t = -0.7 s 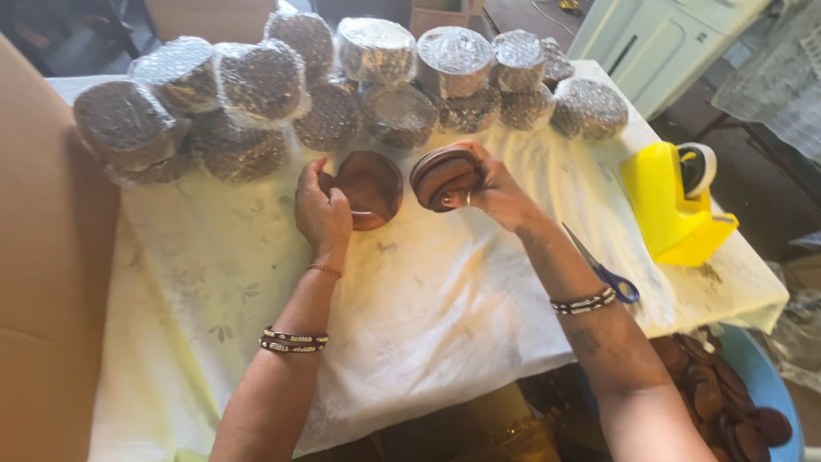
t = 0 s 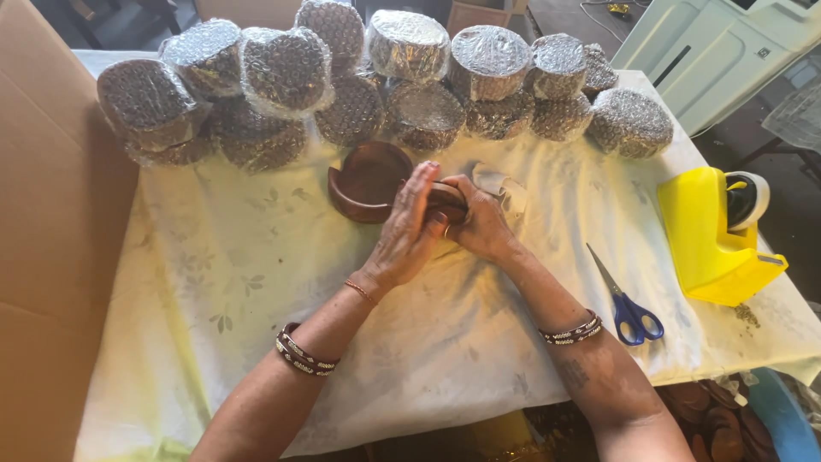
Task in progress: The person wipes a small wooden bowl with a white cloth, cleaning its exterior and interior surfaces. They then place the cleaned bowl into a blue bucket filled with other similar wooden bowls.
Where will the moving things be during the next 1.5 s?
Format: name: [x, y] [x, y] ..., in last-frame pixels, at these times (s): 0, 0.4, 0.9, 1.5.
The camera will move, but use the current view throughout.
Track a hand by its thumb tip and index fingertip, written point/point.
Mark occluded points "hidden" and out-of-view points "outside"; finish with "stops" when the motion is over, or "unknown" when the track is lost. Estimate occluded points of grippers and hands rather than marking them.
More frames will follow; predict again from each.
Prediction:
stack of round wooden coasters: [443, 204] [444, 204] [438, 196] [415, 202]
left hand: [444, 221]/[433, 169] [441, 222]/[423, 166] [418, 198]/[405, 162] [400, 187]/[403, 166]
right hand: [434, 222]/[442, 179] [433, 222]/[446, 177] [429, 212]/[457, 173] [425, 235]/[424, 188]

